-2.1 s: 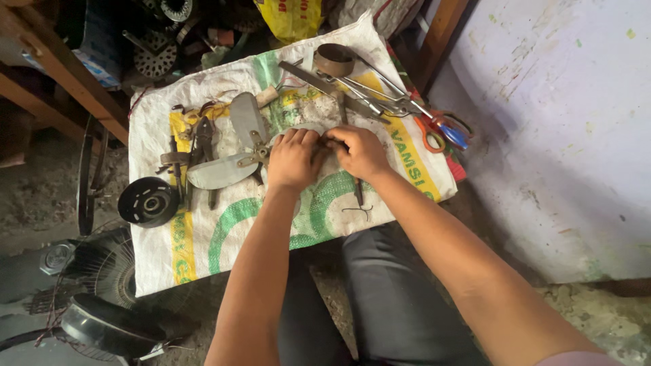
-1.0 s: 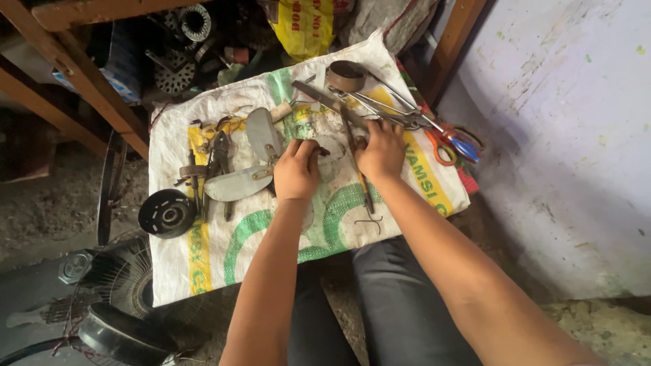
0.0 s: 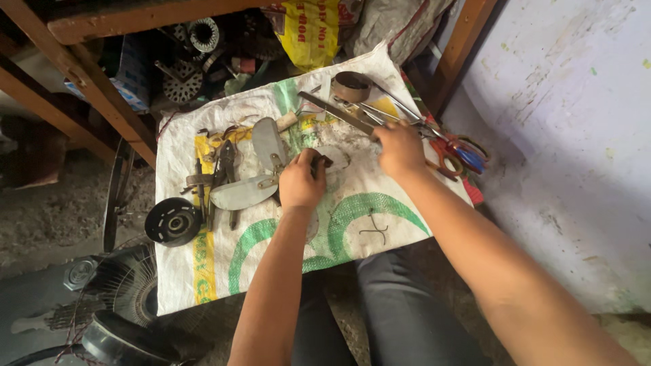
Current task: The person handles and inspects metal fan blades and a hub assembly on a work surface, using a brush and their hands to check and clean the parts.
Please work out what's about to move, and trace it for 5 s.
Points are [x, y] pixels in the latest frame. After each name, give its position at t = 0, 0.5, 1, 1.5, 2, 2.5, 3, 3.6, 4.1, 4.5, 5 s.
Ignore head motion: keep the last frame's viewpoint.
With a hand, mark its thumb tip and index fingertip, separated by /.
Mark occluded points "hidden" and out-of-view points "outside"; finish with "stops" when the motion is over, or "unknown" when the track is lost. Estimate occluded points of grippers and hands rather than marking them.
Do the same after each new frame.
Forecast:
small dark piece of sandpaper: [321, 163] [332, 160] [328, 159] [330, 161] [330, 163] [329, 161] [336, 160] stops
left hand: [322, 159]/[317, 159] [326, 163]/[319, 161] [329, 164]/[320, 160] [328, 166]/[323, 160] [328, 173]/[325, 162] [321, 171]/[320, 158] [325, 169]/[325, 160] [338, 176]/[332, 161] [339, 176]/[335, 158] [339, 178]/[333, 157] [332, 175]/[332, 157]
right hand: [380, 148]/[372, 139] [340, 161]/[335, 152] [336, 158]/[333, 147] [339, 153]/[338, 149] [334, 159]/[336, 152] [336, 159]/[337, 152] [346, 150]/[342, 147] [344, 159]/[348, 154] stops

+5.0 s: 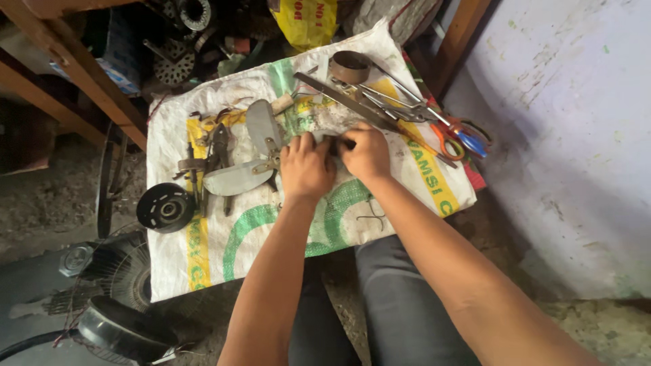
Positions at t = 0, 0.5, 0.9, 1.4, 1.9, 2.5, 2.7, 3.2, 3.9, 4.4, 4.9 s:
small dark piece of sandpaper: [338, 144] [336, 140] [336, 143] [339, 143] [338, 145] [340, 143] [341, 145] [336, 145] [325, 148] [330, 143] [322, 148]
left hand: [329, 160]/[329, 141] [335, 156]/[326, 131] [333, 159]/[326, 130] [334, 163]/[326, 135] [330, 165]/[326, 140] [331, 159]/[331, 136] [331, 159]/[330, 136] [316, 162]/[299, 125] [307, 158]/[302, 127] stops
right hand: [340, 143]/[341, 138] [341, 138]/[343, 133] [340, 140]/[343, 132] [338, 143]/[342, 134] [337, 144]/[342, 139] [351, 139]/[351, 128] [343, 142]/[339, 134] [333, 144]/[333, 135] [326, 155]/[325, 143] [332, 154]/[334, 145] [328, 161]/[331, 151]

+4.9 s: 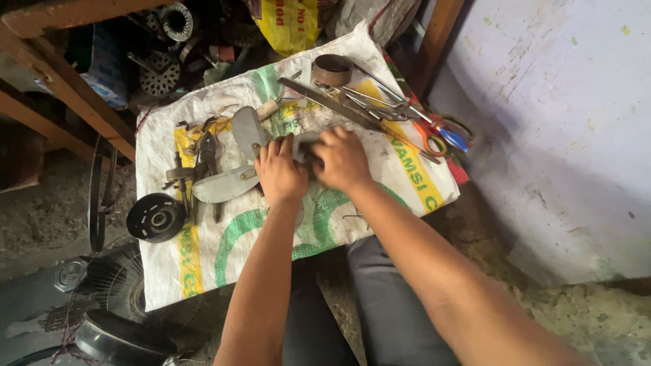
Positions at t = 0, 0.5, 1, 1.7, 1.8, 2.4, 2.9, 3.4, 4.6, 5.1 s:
small dark piece of sandpaper: [307, 150] [313, 153] [319, 142] [307, 158] [324, 145] [327, 142] [312, 152] [321, 146] [313, 151] [312, 151]
left hand: [294, 162]/[289, 132] [292, 160]/[292, 131] [295, 158]/[288, 133] [296, 157]/[284, 137] [295, 157]/[283, 136] [302, 158]/[300, 134] stops
right hand: [314, 163]/[316, 153] [312, 158]/[314, 149] [319, 150]/[322, 139] [312, 165]/[309, 157] [320, 149]/[328, 135] [328, 150]/[328, 142] [317, 159]/[317, 152] [324, 154]/[325, 148] [317, 161]/[321, 154] [318, 161]/[318, 154]

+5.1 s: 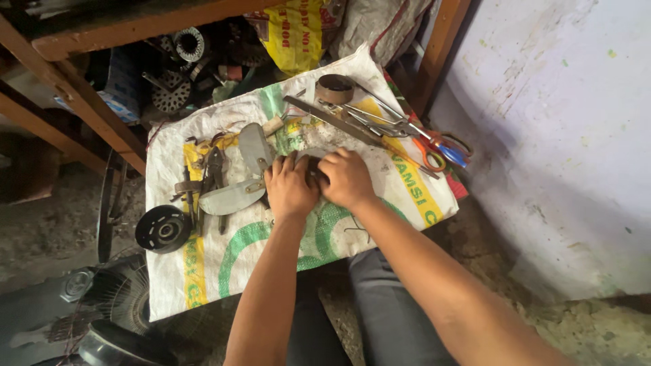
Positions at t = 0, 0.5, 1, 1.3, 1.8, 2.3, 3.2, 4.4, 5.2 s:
small dark piece of sandpaper: [316, 167] [319, 165] [317, 165] [318, 162] [319, 162] [330, 155] [337, 153] [337, 160] [336, 159]
right hand: [321, 177]/[321, 169] [325, 174]/[326, 169] [325, 175]/[323, 169] [326, 174]/[327, 167] [327, 173]/[325, 166] [332, 162]/[333, 160] [339, 160]/[341, 156] [335, 160]/[333, 154] [334, 160]/[334, 154]

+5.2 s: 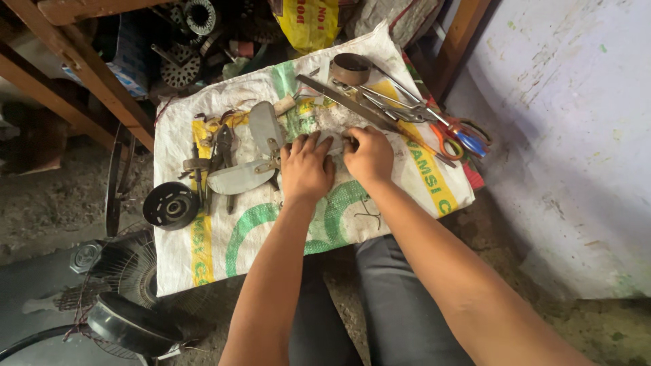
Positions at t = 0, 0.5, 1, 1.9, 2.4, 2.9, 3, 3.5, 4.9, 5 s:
small dark piece of sandpaper: [349, 141] [349, 143] [349, 143] [351, 145] [350, 144] [337, 129] [334, 127] [350, 140] [337, 151] [334, 149]
right hand: [346, 142]/[346, 136] [344, 142]/[345, 134] [344, 141]/[346, 134] [346, 146]/[347, 142] [345, 146]/[346, 140] [337, 136]/[334, 129] [334, 132]/[332, 127] [347, 143]/[345, 138] [349, 153]/[339, 147] [348, 156]/[337, 152]

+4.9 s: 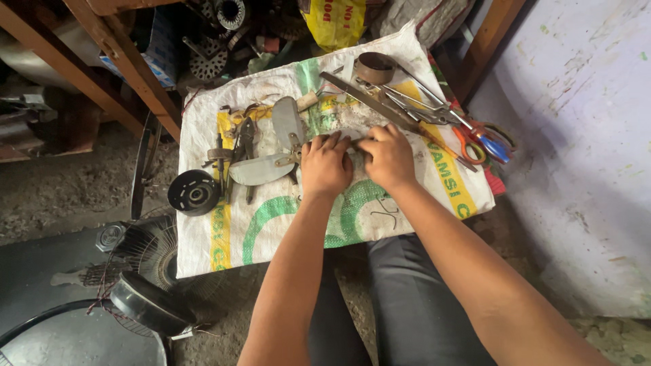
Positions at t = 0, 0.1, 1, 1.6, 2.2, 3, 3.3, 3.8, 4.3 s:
right hand: [369, 152]/[359, 145] [368, 155]/[357, 150] [363, 147]/[363, 135] [363, 148]/[364, 138] [356, 150]/[361, 143] [362, 156]/[356, 149] [358, 161]/[355, 154] [363, 160]/[356, 148] [364, 153]/[358, 140]

